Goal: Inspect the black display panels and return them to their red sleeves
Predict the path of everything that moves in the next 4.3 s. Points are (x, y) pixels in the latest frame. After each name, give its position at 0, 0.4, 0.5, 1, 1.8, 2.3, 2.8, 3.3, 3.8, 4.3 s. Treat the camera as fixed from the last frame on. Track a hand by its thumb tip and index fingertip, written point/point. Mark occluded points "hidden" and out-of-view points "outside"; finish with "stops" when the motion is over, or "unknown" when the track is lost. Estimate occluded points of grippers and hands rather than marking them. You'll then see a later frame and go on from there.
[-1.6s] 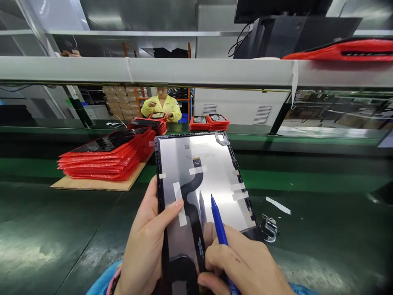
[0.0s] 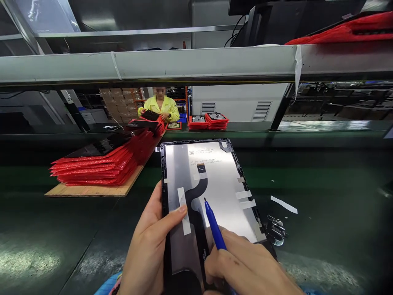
black display panel with silver back: (208, 215) (204, 213) (205, 212) (202, 216) (204, 225) (204, 221) (199, 221) (202, 221) (199, 221) (203, 226)
blue pen: hidden hidden hidden (319, 242) outside hidden outside (368, 290) outside outside
left hand: (188, 196)/(172, 171) (184, 194)/(170, 172) (183, 194)/(170, 172) (178, 194)/(160, 169) (178, 202)/(153, 171) (182, 202)/(154, 168) (173, 198)/(150, 167) (176, 199)/(150, 165) (171, 197)/(149, 165) (178, 207)/(151, 164)

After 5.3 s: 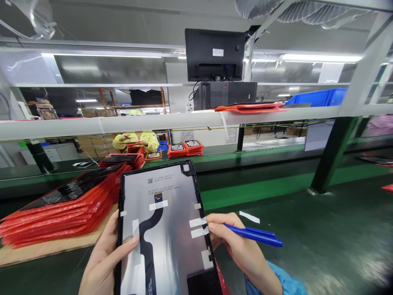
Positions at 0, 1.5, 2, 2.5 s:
black display panel with silver back: (164, 236) (177, 236) (189, 224) (168, 229)
blue pen: (253, 235) (231, 244) (255, 267) (234, 254)
clear protective film: hidden (167, 215) (162, 205) hidden
left hand: (144, 225)/(133, 202) (190, 278)/(206, 278) (131, 235)/(129, 233) unknown
right hand: (205, 223)/(198, 231) (211, 246)/(193, 214) (228, 265)/(206, 208) (211, 254)/(192, 209)

